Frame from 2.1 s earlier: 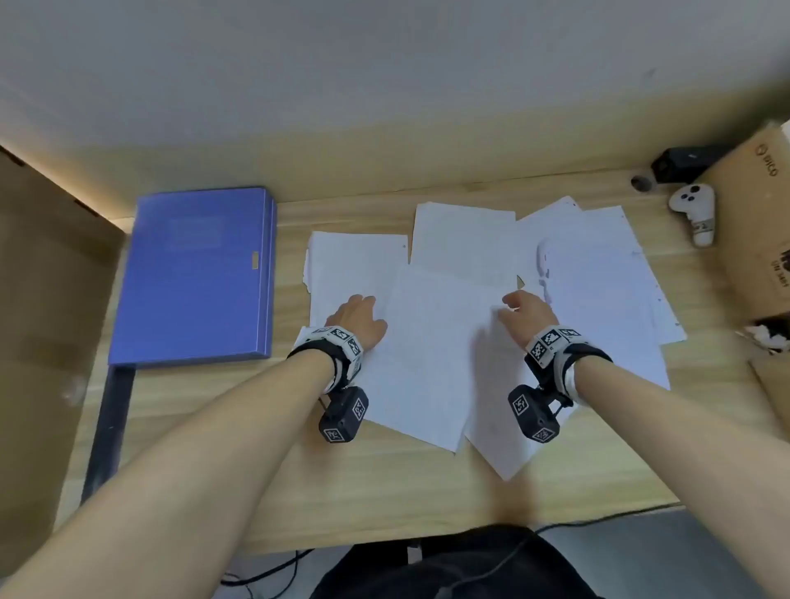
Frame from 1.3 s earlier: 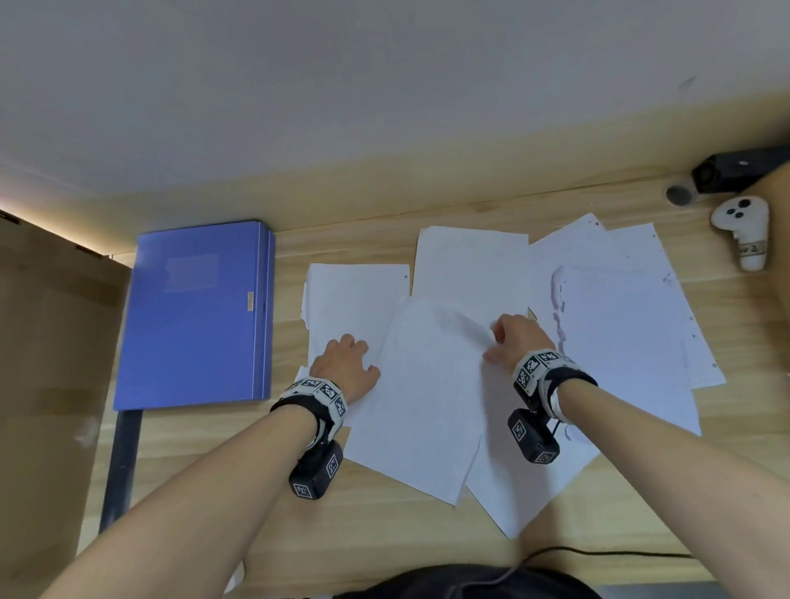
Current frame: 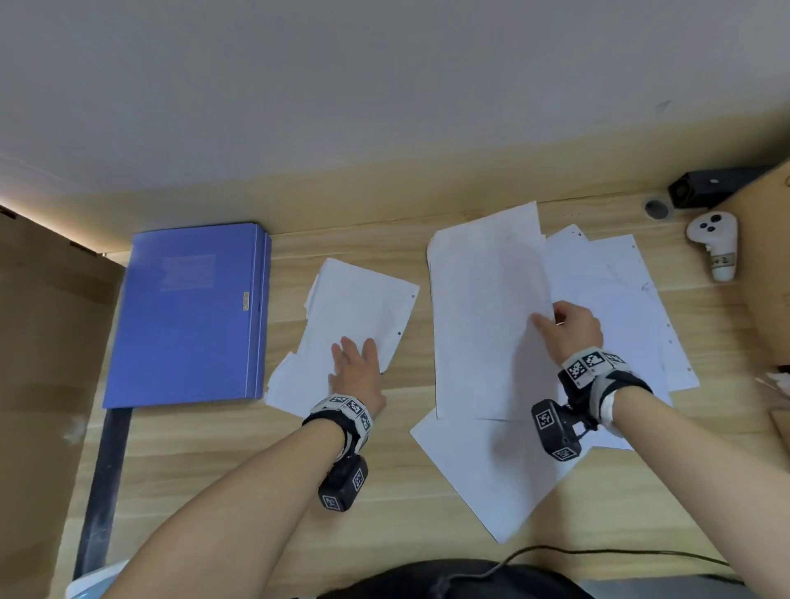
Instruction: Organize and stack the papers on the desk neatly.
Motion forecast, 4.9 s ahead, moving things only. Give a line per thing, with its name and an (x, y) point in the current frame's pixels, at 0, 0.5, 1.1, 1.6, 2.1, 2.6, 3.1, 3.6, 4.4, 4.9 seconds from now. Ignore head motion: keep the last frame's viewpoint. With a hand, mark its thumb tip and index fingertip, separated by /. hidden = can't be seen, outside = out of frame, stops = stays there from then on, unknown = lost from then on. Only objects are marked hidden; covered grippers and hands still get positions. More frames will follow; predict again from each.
printed text pages: (611, 340) (611, 340) (611, 340) (611, 340) (611, 340) (604, 360) (599, 317) (581, 306) (668, 255) (545, 351)
printed table form sheets: (491, 315) (488, 319) (398, 377) (373, 393) (377, 384) (364, 375) stops
white hole-punched sheets: (346, 333) (348, 329) (346, 390) (306, 404) (311, 433) stops
white sheet with ruled table: (500, 463) (500, 463) (500, 463) (500, 463) (500, 463) (528, 439) (547, 423) (529, 373) (533, 331) (481, 395)
left hand: (365, 395)/(368, 344) (321, 346)/(328, 328) (303, 402)/(289, 377) (314, 418)/(311, 396) (396, 396)/(401, 374) (499, 397)/(488, 371) (504, 379)/(493, 382) (481, 348)/(470, 356) (540, 368)/(545, 364) (482, 420)/(481, 420)
right hand: (539, 318)/(549, 331) (514, 305)/(529, 321) (385, 377)/(397, 380) (373, 377)/(375, 389) (540, 368)/(536, 370) (625, 370)/(664, 354) (645, 311)/(660, 319) (619, 296)/(638, 297) (665, 263)/(687, 271) (509, 386)/(518, 387)

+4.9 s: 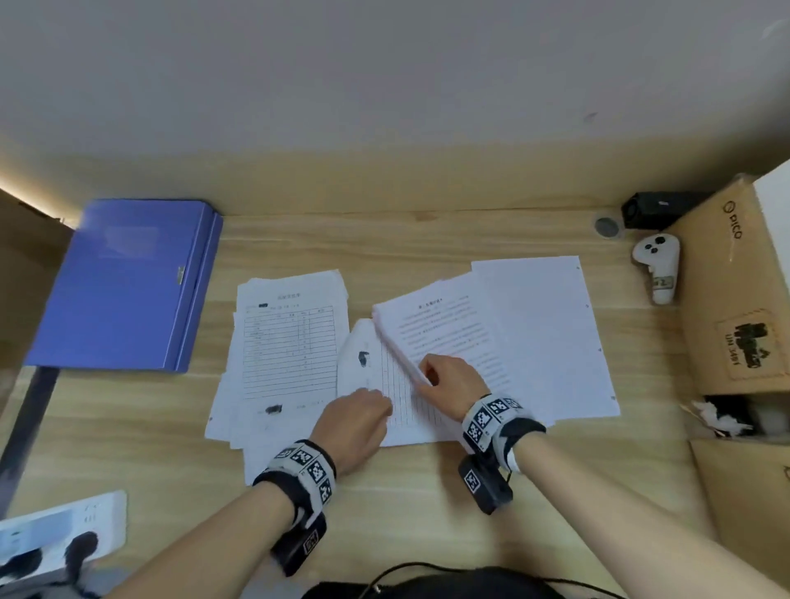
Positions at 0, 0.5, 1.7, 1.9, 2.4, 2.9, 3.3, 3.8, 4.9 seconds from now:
paper with bold heading: (549, 336) (542, 335) (460, 355) (454, 358) (446, 361) (549, 355) (560, 353) (594, 337) (594, 337)
printed text pages: (454, 352) (478, 301) (478, 301) (478, 301) (478, 301) (478, 301) (478, 301) (444, 351) (482, 324)
white sheet with ruled table: (383, 389) (364, 376) (376, 341) (369, 342) (366, 339) (365, 336) (366, 336) (361, 333) (389, 342)
left hand: (385, 415)/(387, 416) (380, 398)/(395, 374) (386, 372)/(399, 360) (385, 379)/(400, 363) (405, 371)/(410, 354) (401, 371)/(407, 352) (398, 383)/(409, 351) (394, 383)/(407, 357) (376, 371)/(352, 330)
right hand: (419, 385)/(428, 387) (531, 330)/(534, 319) (439, 408)/(440, 404) (407, 396)/(435, 402) (469, 340)/(489, 330) (599, 355)/(601, 349) (489, 331)/(496, 321) (474, 317)/(489, 314) (509, 314)/(522, 310)

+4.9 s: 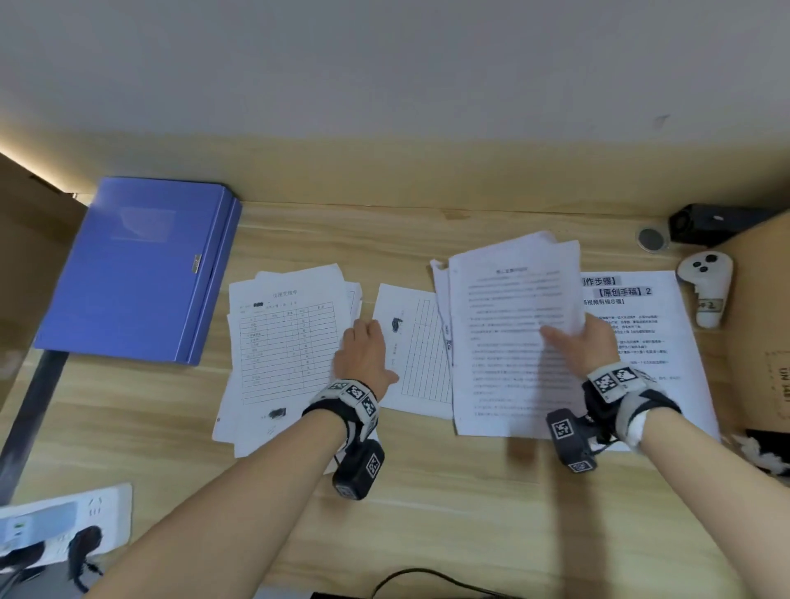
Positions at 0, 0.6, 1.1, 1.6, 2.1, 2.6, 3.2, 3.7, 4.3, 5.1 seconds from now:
printed text pages: (516, 338) (493, 386) (538, 379) (499, 387) (445, 390) (433, 401) (436, 390) (466, 355) (409, 368) (334, 337)
printed table form sheets: (291, 358) (291, 358) (291, 358) (291, 358) (290, 394) (307, 379) (316, 376) (336, 374) (320, 376) hidden
white hole-punched sheets: (225, 414) (225, 414) (225, 414) (225, 414) (225, 414) (278, 491) (231, 528) stops
white sheet with ruled table: (413, 350) (411, 375) (422, 355) hidden hidden hidden hidden hidden hidden hidden
left hand: (397, 378)/(374, 332) (393, 379)/(400, 330) (407, 388)/(374, 375) (396, 418)/(406, 389) (292, 398)/(295, 371) (267, 418)/(241, 370) (259, 393)/(249, 395) (287, 387)/(279, 391) (285, 385)/(282, 390) (286, 355)/(289, 333)
right hand: (545, 328)/(557, 324) (514, 364)/(520, 345) (564, 362)/(574, 354) (530, 374)/(540, 374) (472, 390)/(496, 388) (460, 398)/(483, 398) (464, 395)/(489, 393) (497, 356)/(513, 347) (434, 365)/(448, 349) (373, 339)/(386, 323)

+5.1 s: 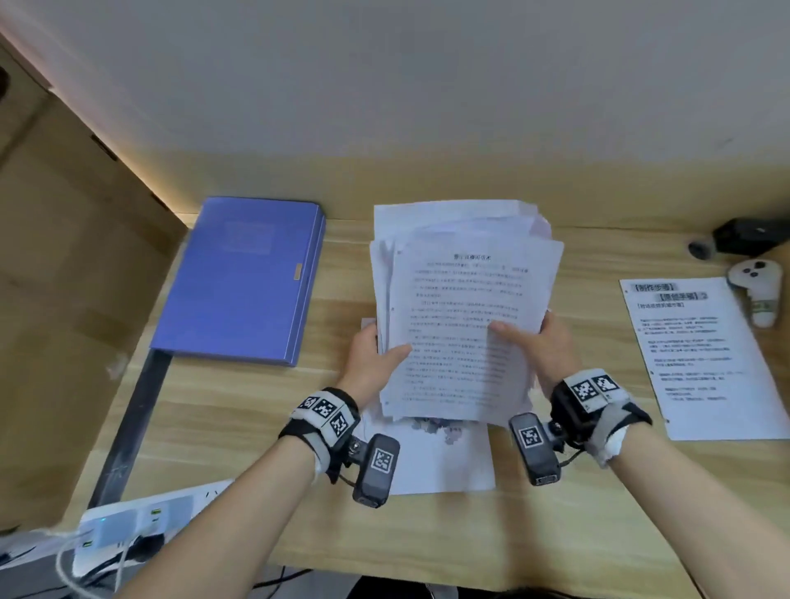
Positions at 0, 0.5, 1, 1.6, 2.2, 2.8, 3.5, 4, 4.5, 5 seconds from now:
paper with bold heading: (701, 356) (701, 356) (701, 356) (701, 356) (701, 356) (701, 356) (705, 342) (676, 352) (666, 310) (530, 358)
printed text pages: (464, 324) (452, 331) (467, 348) (432, 417) (505, 376) (478, 384) (520, 347) stops
white hole-punched sheets: (432, 451) (432, 451) (432, 451) (402, 318) (390, 371) hidden hidden hidden hidden hidden
left hand: (408, 345)/(405, 326) (415, 339)/(410, 311) (413, 375)/(412, 355) (361, 396)/(351, 380) (361, 390)/(360, 374) (446, 390)/(442, 383) (535, 326)/(531, 297) (633, 352)/(615, 338) (614, 324)/(610, 318) (495, 373)/(488, 374)
right hand: (492, 328)/(501, 313) (480, 327)/(495, 297) (493, 350)/(502, 333) (458, 400)/(477, 382) (539, 359)/(548, 355) (504, 371)/(517, 363) (714, 337)/(715, 327) (732, 361)/(730, 367) (720, 321)/(716, 316) (574, 358)/(575, 361)

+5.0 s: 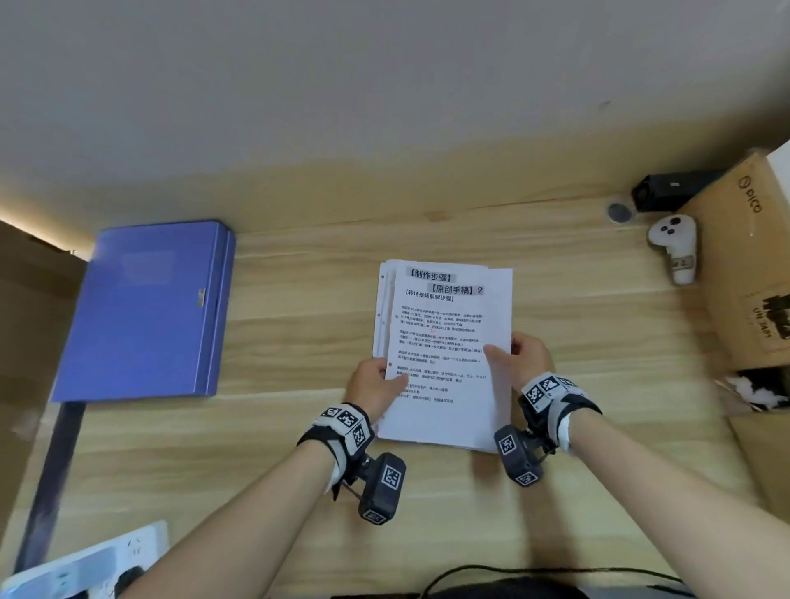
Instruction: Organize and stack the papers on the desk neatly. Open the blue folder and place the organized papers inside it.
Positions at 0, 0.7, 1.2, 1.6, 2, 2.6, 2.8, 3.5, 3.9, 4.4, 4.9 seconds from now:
blue box folder: (143, 310) (143, 310) (143, 310) (143, 310) (143, 310) (143, 310) (143, 310) (143, 310) (143, 310) (143, 310) (170, 307)
paper with bold heading: (447, 354) (440, 364) (415, 285) (393, 368) (382, 383) (398, 377) (414, 369) (454, 391) stops
left hand: (409, 376)/(405, 377) (407, 363)/(411, 349) (369, 307)/(363, 286) (365, 364)/(355, 335) (349, 371)/(341, 345) (363, 374)/(356, 350) (363, 359)/(363, 347) (399, 392)/(392, 371) (384, 387)/(374, 365) (217, 334)/(219, 308) (94, 342)/(72, 326)
right hand: (490, 347)/(493, 350) (465, 358)/(473, 350) (451, 292)/(457, 273) (427, 349)/(436, 320) (424, 363)/(433, 340) (425, 378)/(439, 338) (442, 359)/(454, 342) (495, 358)/(494, 349) (501, 353)/(524, 330) (345, 320)/(358, 297) (214, 331)/(228, 313)

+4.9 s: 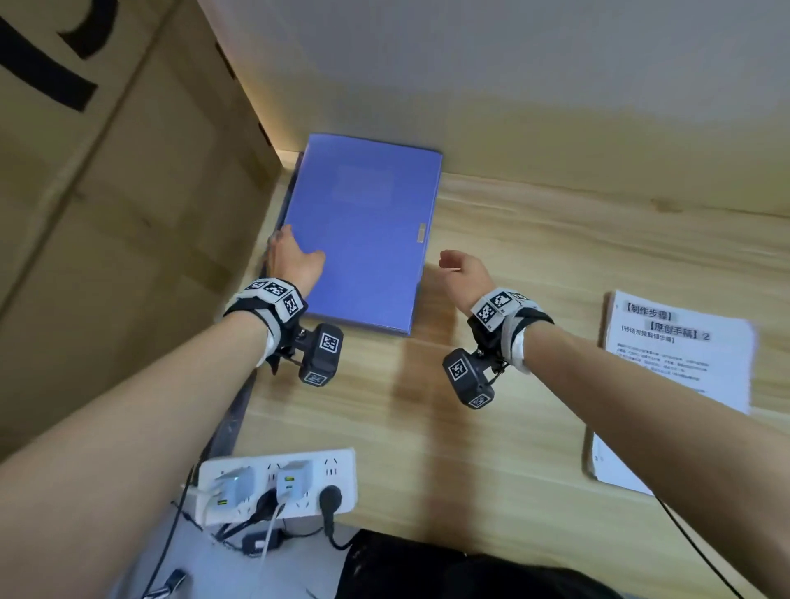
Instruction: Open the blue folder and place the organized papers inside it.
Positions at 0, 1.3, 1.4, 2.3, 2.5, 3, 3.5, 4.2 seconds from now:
blue box folder: (362, 232) (513, 339) (515, 338) (532, 339) (536, 339) (549, 353) (507, 346) (466, 316)
left hand: (316, 252)/(288, 228) (477, 371)/(456, 336) (477, 374)/(459, 336) (593, 378)/(559, 381) (590, 372)/(566, 375) (610, 359)/(580, 330) (440, 296)/(449, 260) (393, 376)/(390, 298)
right hand: (438, 271)/(442, 255) (558, 398)/(567, 382) (569, 394)/(571, 383) (641, 386)/(631, 373) (641, 385)/(630, 376) (613, 361)/(598, 347) (563, 367)/(557, 348) (569, 357)/(580, 314)

